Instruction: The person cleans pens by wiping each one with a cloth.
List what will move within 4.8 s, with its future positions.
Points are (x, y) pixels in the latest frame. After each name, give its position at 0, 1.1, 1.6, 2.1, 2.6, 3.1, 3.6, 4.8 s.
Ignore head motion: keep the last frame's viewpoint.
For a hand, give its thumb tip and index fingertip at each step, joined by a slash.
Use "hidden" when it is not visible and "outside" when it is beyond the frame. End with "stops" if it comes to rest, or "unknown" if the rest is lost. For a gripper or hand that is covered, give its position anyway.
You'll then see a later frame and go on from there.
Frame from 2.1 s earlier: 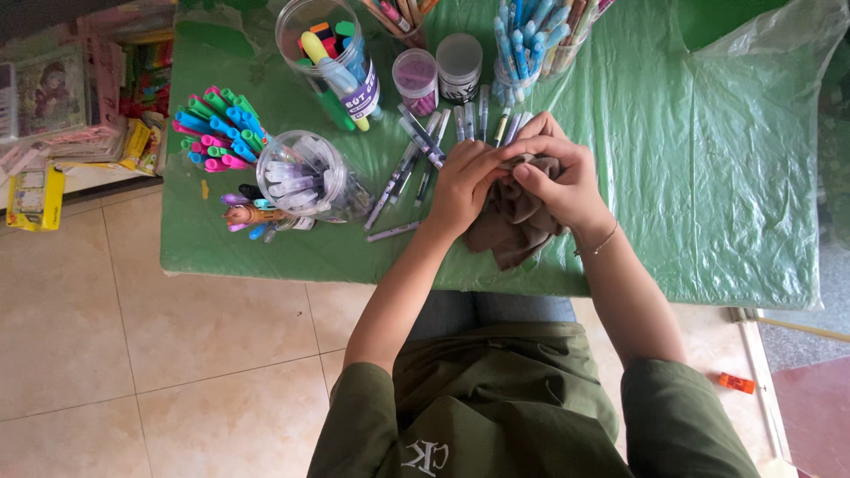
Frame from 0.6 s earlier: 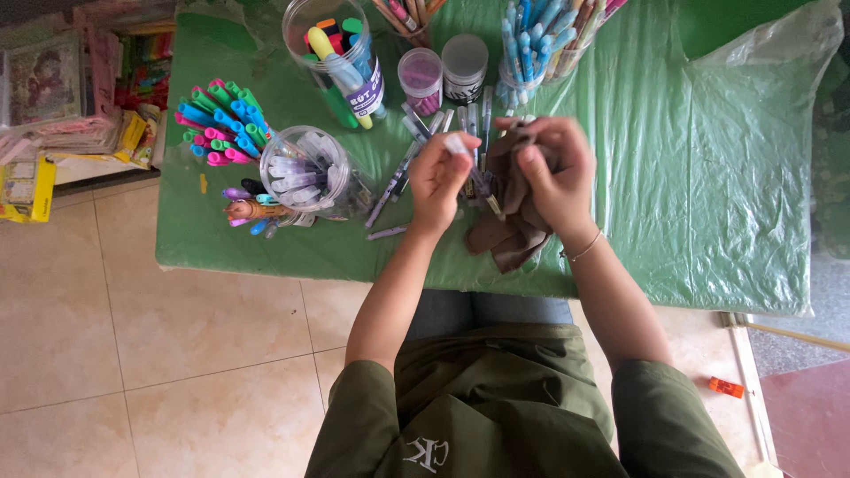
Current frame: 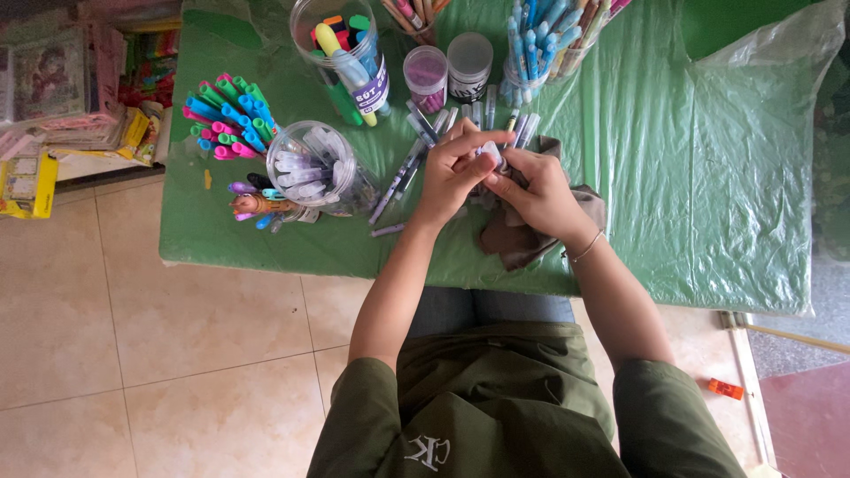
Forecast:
brown cloth: (534, 226) (534, 225) (530, 228) (526, 228) (525, 224) (506, 230) (440, 248) (529, 211)
lilac pen with clear cap: (493, 161) (492, 163) (476, 154) (490, 157) (438, 106) (459, 148) hidden hidden
left hand: (496, 160)/(505, 140) (481, 148)/(481, 149) (449, 125)/(461, 126) (482, 149)/(487, 147) (446, 112)/(431, 80) (449, 139)/(438, 106) (301, 163)/(305, 143) (506, 148)/(509, 124)
right hand: (484, 177)/(498, 174) (491, 183)/(489, 195) (498, 183)/(493, 201) (487, 178)/(485, 186) (494, 164)/(493, 152) (470, 159)/(471, 138) (328, 181)/(320, 156) (543, 137)/(537, 125)

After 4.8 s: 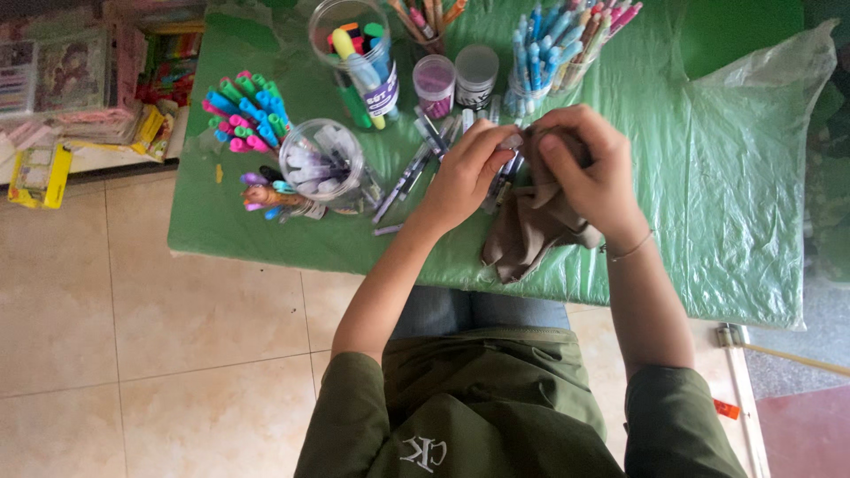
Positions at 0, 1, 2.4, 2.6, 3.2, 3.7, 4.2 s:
brown cloth: (534, 212) (525, 217) (536, 209) (530, 211) (536, 233) stops
lilac pen with clear cap: (510, 149) (506, 165) (455, 164) (465, 163) (485, 164) (480, 166) (497, 163)
left hand: (512, 152)/(516, 129) (502, 166)/(503, 152) (449, 149)/(452, 144) (447, 140)/(443, 142) (483, 150)/(488, 162) (456, 136)/(468, 144) (486, 153)/(505, 142)
right hand: (548, 141)/(543, 130) (520, 167)/(518, 153) (550, 134)/(563, 129) (537, 139)/(540, 132) (485, 194)/(504, 119) (496, 202)/(484, 153) (494, 188)/(491, 145)

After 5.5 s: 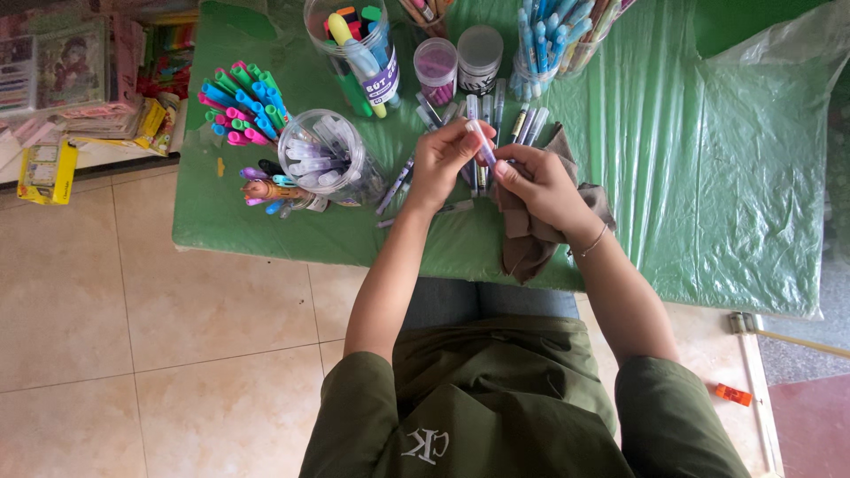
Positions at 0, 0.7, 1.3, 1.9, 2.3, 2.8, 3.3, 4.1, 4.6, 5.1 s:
brown cloth: (534, 228) (532, 224) (529, 229) (553, 236) (548, 233) (470, 241) (426, 247) (430, 240) (447, 233) (557, 215)
lilac pen with clear cap: (487, 154) (493, 177) (492, 154) (448, 143) (468, 137) hidden hidden hidden hidden hidden
lilac pen with clear cap: hidden hidden hidden hidden hidden hidden hidden hidden (286, 124) (530, 136)
left hand: (477, 137)/(491, 136) (477, 138)/(487, 133) (491, 148)/(506, 146) (418, 103)/(437, 114) (467, 110)/(452, 85) (327, 157)/(319, 150) (295, 174)/(293, 164) (329, 161)/(313, 151) (289, 121)/(274, 112) (525, 143)/(530, 121)
right hand: (496, 169)/(489, 162) (507, 166)/(516, 157) (495, 173)/(513, 151) (495, 221)/(493, 201) (508, 188)/(507, 176) (396, 185)/(373, 155) (338, 193)/(308, 147) (351, 185)/(330, 161) (399, 177)/(392, 144) (569, 139)/(569, 125)

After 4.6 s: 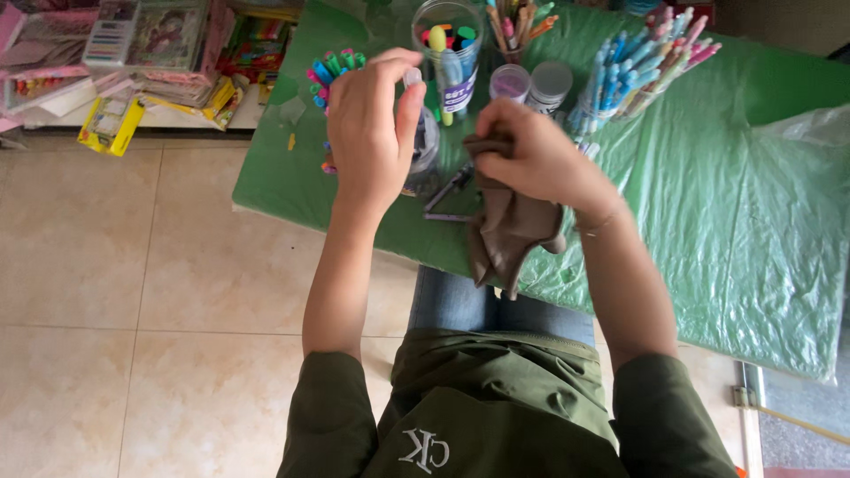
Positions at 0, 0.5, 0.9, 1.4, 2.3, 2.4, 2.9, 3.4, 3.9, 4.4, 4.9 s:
brown cloth: (511, 219) (620, 214) (587, 219) (582, 218) (578, 224) (577, 227) (574, 242) (571, 247) stops
lilac pen with clear cap: (414, 88) (601, 146) (594, 169) (585, 166) (568, 160) (574, 183) (565, 169) (549, 168) (569, 203) (535, 159) (551, 170)
left hand: (418, 85)/(407, 76) (596, 152)/(602, 134) (588, 170)/(592, 162) (580, 169)/(585, 162) (569, 166)/(567, 154) (563, 162)/(567, 159) (565, 154)/(560, 164) (545, 138)/(548, 153) (573, 159)/(551, 171) (521, 126)/(517, 141) (547, 142)/(538, 159)
right hand: (479, 162)/(480, 132) (641, 148)/(643, 137) (612, 160)/(605, 156) (604, 159)/(600, 158) (589, 161)/(592, 155) (583, 170)/(585, 155) (558, 184)/(571, 166) (548, 195)/(552, 185) (566, 185)/(559, 194) (557, 201)/(553, 209) (554, 189)/(552, 202)

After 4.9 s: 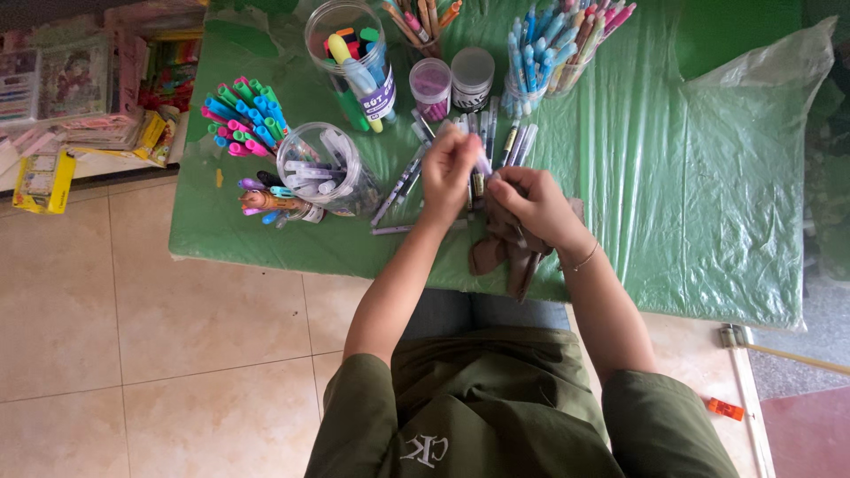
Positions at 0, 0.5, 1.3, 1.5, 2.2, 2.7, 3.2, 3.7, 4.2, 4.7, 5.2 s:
brown cloth: (515, 242) (517, 239) (504, 246) (471, 251) (439, 245) (434, 245) (434, 247) (435, 245) (465, 221) (546, 208) (535, 209)
lilac pen with clear cap: (485, 167) (475, 135) (458, 152) hidden hidden hidden hidden hidden hidden hidden hidden
lilac pen with clear cap: hidden hidden hidden hidden hidden hidden hidden (329, 139) (311, 141) (525, 139) (515, 154)
left hand: (473, 140)/(470, 158) (485, 142)/(495, 149) (467, 159)/(456, 162) (357, 178)/(352, 172) (311, 139)/(323, 146) (338, 142)/(325, 133) (343, 156)/(330, 139) (335, 151)/(325, 137) (323, 138)/(314, 103) (521, 149)/(529, 124) (516, 160)/(515, 136)
right hand: (492, 186)/(493, 199) (501, 185)/(499, 195) (491, 189)/(482, 176) (421, 191)/(399, 165) (349, 197)/(333, 131) (345, 199)/(329, 122) (342, 199)/(332, 121) (345, 197)/(329, 125) (427, 139)/(425, 127) (551, 128)/(548, 125) (528, 149)/(526, 149)

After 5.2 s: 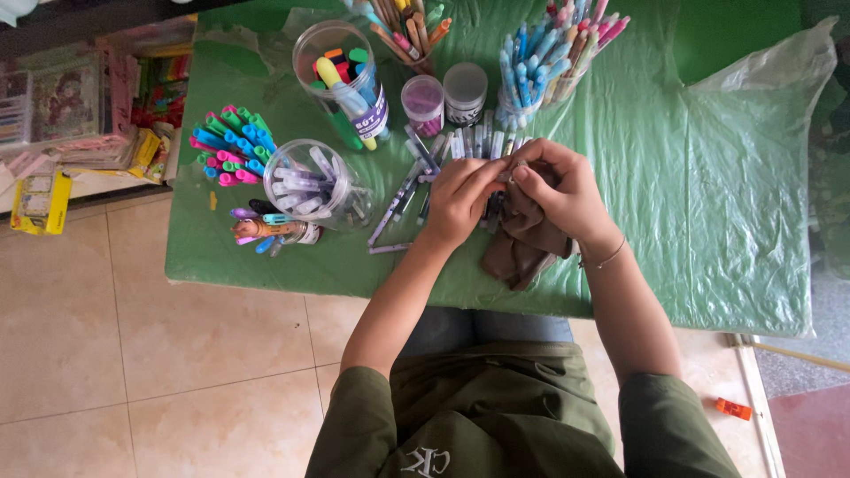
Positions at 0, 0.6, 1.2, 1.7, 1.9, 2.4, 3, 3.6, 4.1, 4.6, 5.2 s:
brown cloth: (526, 231) (524, 234) (525, 230) (523, 229) (522, 240) (520, 251) (517, 253) (521, 256) (535, 250) (516, 256) (418, 251)
lilac pen with clear cap: (505, 177) (503, 182) (503, 191) (501, 206) (506, 203) (499, 182) (502, 214) (509, 221) (439, 181) (449, 181) (465, 168)
left hand: (506, 182)/(504, 159) (504, 181)/(501, 157) (507, 198)/(508, 174) (487, 170)/(490, 161) (491, 175)/(501, 164) (490, 174)/(489, 174) (478, 164)/(484, 165) (491, 168)/(485, 171) (399, 127)/(408, 136) (445, 137)/(438, 145) (298, 160)/(292, 152)
right hand: (518, 172)/(516, 171) (517, 170)/(512, 169) (528, 149)/(517, 157) (521, 170)/(521, 148) (502, 192)/(503, 166) (489, 199)/(501, 193) (489, 196)/(496, 209) (494, 195)/(495, 202) (531, 205)/(523, 223) (482, 193)/(469, 185) (332, 190)/(303, 153)

